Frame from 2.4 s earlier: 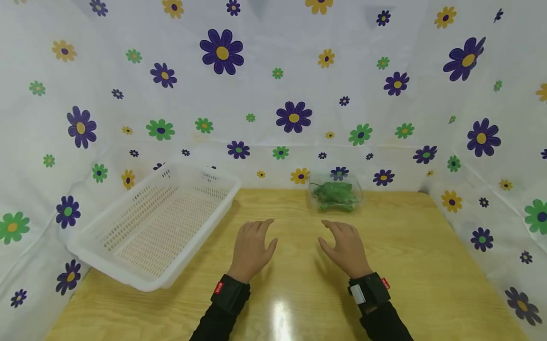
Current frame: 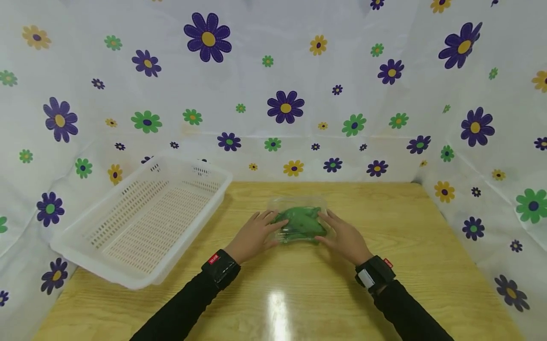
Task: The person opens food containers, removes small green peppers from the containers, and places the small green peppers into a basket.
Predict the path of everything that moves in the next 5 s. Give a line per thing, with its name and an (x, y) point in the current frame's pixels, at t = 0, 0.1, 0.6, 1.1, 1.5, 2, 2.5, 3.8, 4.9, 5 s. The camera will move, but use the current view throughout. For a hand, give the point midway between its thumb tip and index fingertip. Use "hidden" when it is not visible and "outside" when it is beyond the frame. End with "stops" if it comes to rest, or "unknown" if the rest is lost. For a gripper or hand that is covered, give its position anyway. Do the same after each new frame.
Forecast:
left hand: (275, 228) (273, 232) (268, 238) (256, 233) (257, 243) (260, 245) stops
right hand: (306, 222) (306, 225) (303, 231) (260, 245) (257, 246) (257, 245) (260, 244) (258, 249) (262, 242) (262, 243)

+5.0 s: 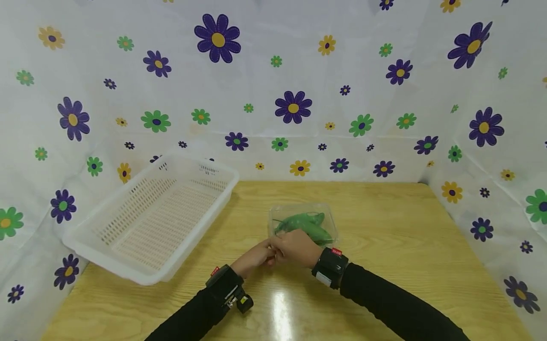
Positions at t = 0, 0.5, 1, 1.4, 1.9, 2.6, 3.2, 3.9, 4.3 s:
left hand: (269, 245) (268, 245) (269, 244) (266, 244) (265, 237) (280, 244) (280, 240) stops
right hand: (269, 242) (271, 241) (301, 240) (307, 238) (304, 240) (302, 240) (301, 238) stops

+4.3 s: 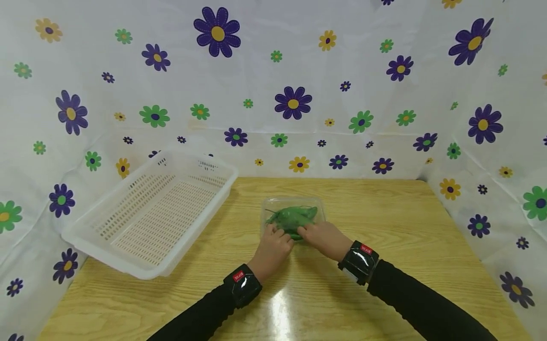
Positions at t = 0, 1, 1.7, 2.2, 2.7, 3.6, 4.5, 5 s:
clear plastic clamshell container: (293, 220) (295, 219) (295, 219) (295, 218) (295, 216) (293, 224) (293, 232) (294, 232)
plump green pepper with long stem: (293, 219) (293, 219) (293, 219) (293, 219) (293, 219) (298, 230) (303, 243) (305, 244)
slim green pepper: hidden hidden hidden hidden (312, 211) (311, 219) (313, 229) (313, 229)
left hand: (277, 236) (280, 237) (279, 235) (276, 235) (275, 236) (270, 248) (301, 238) (300, 239)
right hand: (297, 232) (297, 232) (300, 224) (302, 206) (303, 202) (308, 245) (306, 257) (307, 257)

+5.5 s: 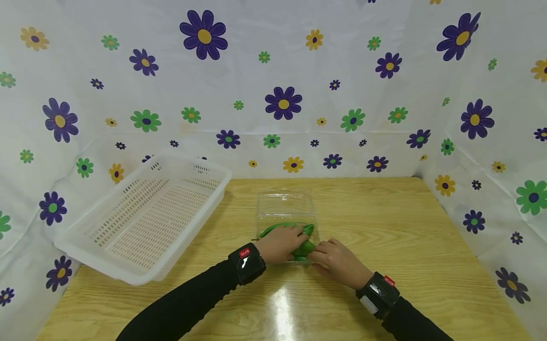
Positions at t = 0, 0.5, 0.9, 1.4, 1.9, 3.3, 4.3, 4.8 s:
plump green pepper with long stem: (297, 246) (296, 246) (296, 246) (295, 249) (296, 246) (267, 203) (203, 168) (188, 176)
left hand: (292, 242) (291, 242) (290, 242) (289, 244) (288, 242) (262, 203) (203, 171) (188, 178)

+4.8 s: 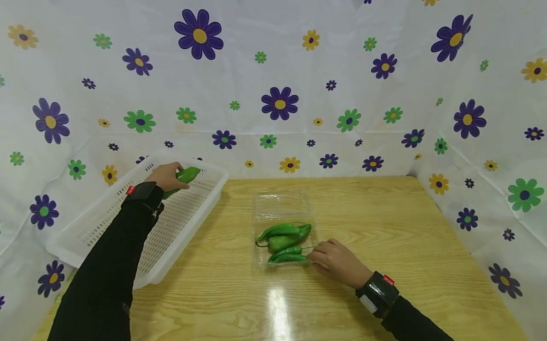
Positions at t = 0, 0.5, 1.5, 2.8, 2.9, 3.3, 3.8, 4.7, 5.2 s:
plump green pepper with long stem: (184, 177) (187, 187) (198, 199) (196, 205) (196, 205) (190, 209) stops
left hand: (184, 179) (187, 188) (198, 198) (200, 201) (200, 201) (196, 195) (213, 179) (277, 215) (284, 227)

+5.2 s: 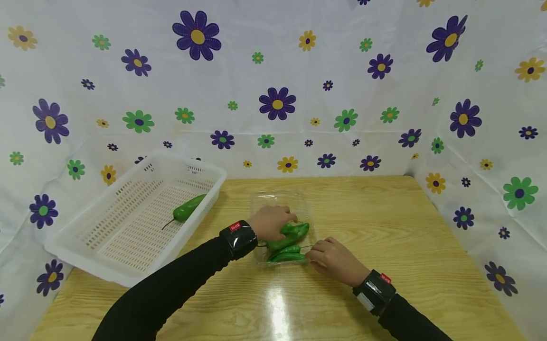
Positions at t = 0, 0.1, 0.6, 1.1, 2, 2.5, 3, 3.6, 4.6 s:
slim green pepper: (301, 228) (301, 228) (300, 228) (300, 227) (298, 228) (298, 228) (298, 228) (293, 230) (264, 205)
left hand: (282, 226) (282, 227) (282, 229) (281, 229) (279, 232) (280, 233) (280, 233) (279, 231) (256, 210)

